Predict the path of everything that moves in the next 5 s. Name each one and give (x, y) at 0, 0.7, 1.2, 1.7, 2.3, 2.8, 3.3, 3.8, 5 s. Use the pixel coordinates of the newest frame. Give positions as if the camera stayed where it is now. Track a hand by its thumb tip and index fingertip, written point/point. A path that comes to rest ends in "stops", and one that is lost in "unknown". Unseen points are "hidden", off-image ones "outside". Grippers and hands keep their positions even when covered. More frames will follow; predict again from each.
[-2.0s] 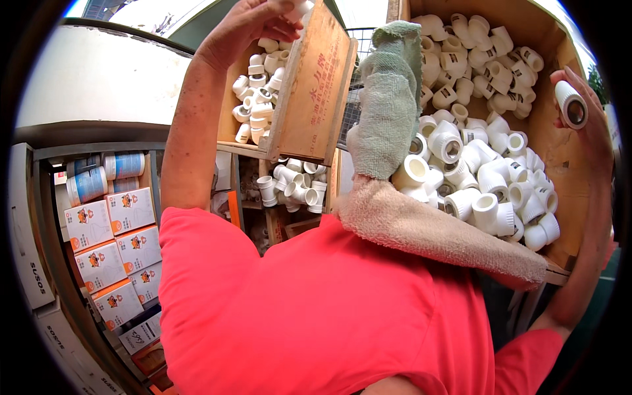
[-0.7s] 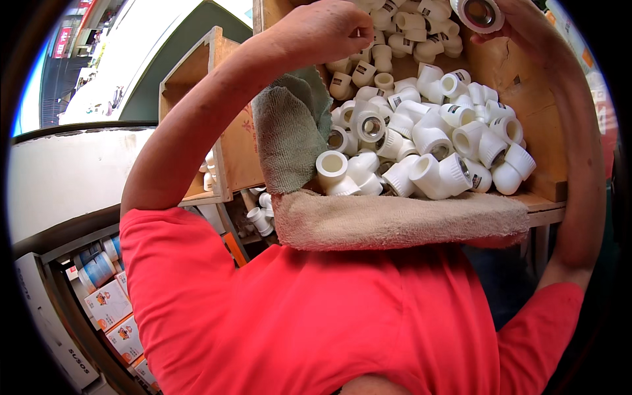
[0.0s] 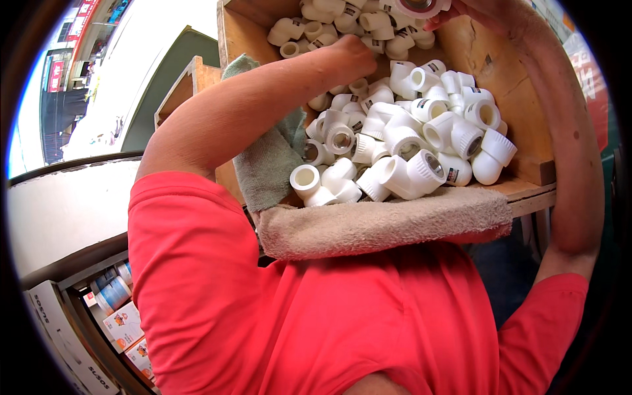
white pipe fitting with red ring: (419, 5) (416, 4) (418, 2) (422, 18) (423, 5) (421, 5) (420, 6) (421, 5) (429, 7)
white threaded pipe elbow: hidden (374, 66) (380, 42) (386, 45) (325, 91) (321, 97) stops
white threaded pipe elbow: hidden hidden hidden hidden hidden hidden (331, 43) (336, 43) (355, 72)
left hand: (351, 68)/(351, 70) (354, 68)/(363, 60) (360, 24)/(374, 41) (359, 19)/(387, 47) (313, 91)/(315, 78) (315, 97)/(310, 88) (326, 49)/(316, 37) (332, 53)/(320, 41) (341, 74)/(336, 56)
right hand: outside outside outside outside/(391, 4) outside outside outside outside outside

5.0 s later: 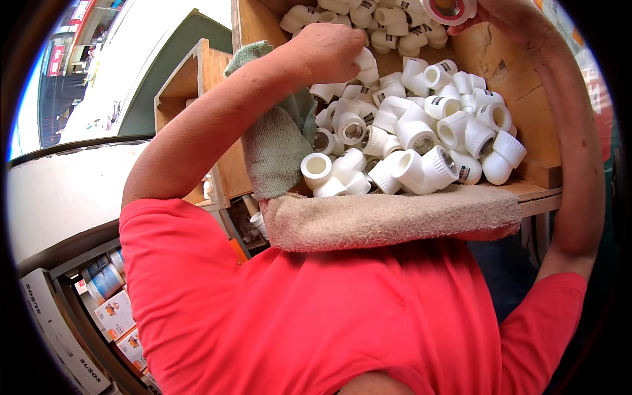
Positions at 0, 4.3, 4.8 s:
white threaded pipe elbow: (365, 65) (367, 75) (367, 81)
left hand: (352, 65)/(347, 47) (360, 76)/(362, 66) (352, 88)/(361, 69)

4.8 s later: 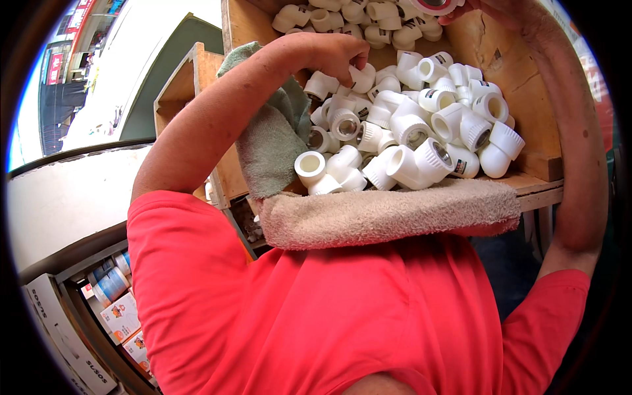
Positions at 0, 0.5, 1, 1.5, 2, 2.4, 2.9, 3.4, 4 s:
white pipe fitting with red ring: (436, 4) (436, 4) (436, 5) (436, 2) outside outside (428, 1) (429, 8) outside
white threaded pipe elbow: hidden hidden hidden hidden (319, 58) (333, 38) (374, 29) (378, 30) hidden
left hand: (348, 85)/(356, 66) (346, 85)/(349, 64) (353, 78)/(350, 60) (313, 39)/(313, 26) (307, 54)/(314, 44) (322, 44)/(328, 23) (353, 39)/(375, 18) (356, 41)/(382, 18) (151, 68)/(162, 47)

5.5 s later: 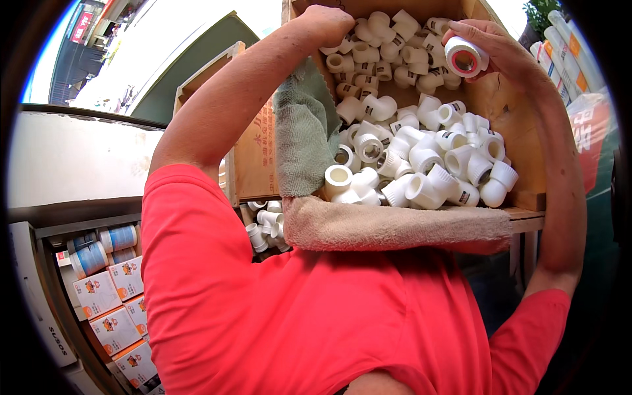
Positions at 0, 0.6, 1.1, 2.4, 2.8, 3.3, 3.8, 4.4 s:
white pipe fitting with red ring: (465, 57) (462, 57) (460, 59) (465, 55) (465, 56) (463, 57) (459, 56) (451, 63)
white threaded pipe elbow: (333, 45) (347, 31) (424, 51) (357, 113) stops
left hand: (334, 40)/(343, 31) (345, 31)/(347, 18) (400, 29)/(419, 54) (343, 112)/(343, 99) (345, 76)/(345, 66) (331, 72)/(339, 63) (383, 85)/(397, 68) (389, 80)/(408, 64)
right hand: (454, 23)/(449, 44) (451, 23)/(445, 42) (451, 21)/(444, 42) (449, 21)/(441, 38) (448, 22)/(440, 38) (448, 20)/(441, 38) (445, 22)/(441, 45) (435, 25)/(433, 47)

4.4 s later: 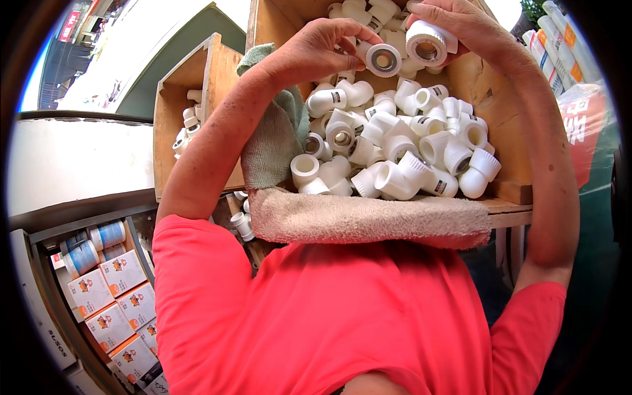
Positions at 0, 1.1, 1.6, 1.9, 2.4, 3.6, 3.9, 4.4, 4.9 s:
white pipe fitting with red ring: (429, 44) (462, 40) (453, 39) (447, 34) (445, 21) (439, 33) (437, 45) (441, 35) (442, 37)
white threaded pipe elbow: (379, 57) (364, 149) (338, 154) stops
white threaded pipe elbow: hidden hidden hidden hidden hidden outside outside (392, 10) (392, 17)
left hand: (361, 64)/(381, 47) (351, 136)/(374, 130) (362, 51)/(374, 49) (346, 29)/(354, 28) outside outside outside outside/(399, 10) outside/(409, 16)
right hand: (410, 6)/(409, 29) outside/(434, 20) (433, 0)/(429, 24) outside/(425, 18) outside/(420, 5) outside/(419, 14) (416, 2)/(411, 21) outside/(414, 15) outside/(423, 11)

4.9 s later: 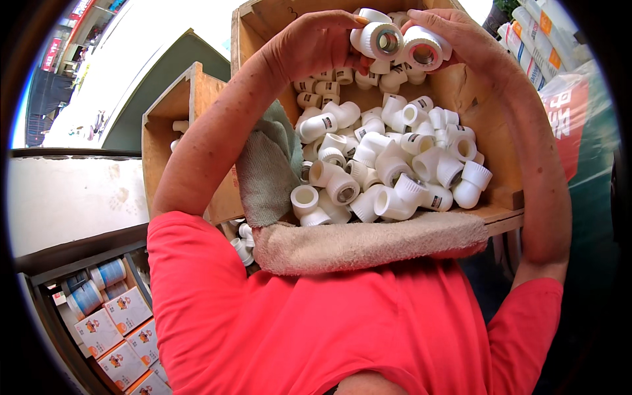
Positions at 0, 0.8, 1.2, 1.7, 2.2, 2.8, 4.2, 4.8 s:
white pipe fitting with red ring: (425, 50) (440, 50) (440, 52) (434, 51) (433, 50) stops
white threaded pipe elbow: (375, 37) (363, 122) (360, 149) (354, 135) (354, 130) (355, 128) (348, 110) (351, 110)
left hand: (359, 14)/(391, 33) (359, 128)/(377, 104) (356, 152)/(367, 131) (345, 137)/(363, 126) (336, 130)/(357, 116) (336, 134)/(356, 114) (334, 102)/(343, 97) (346, 107)/(345, 101)

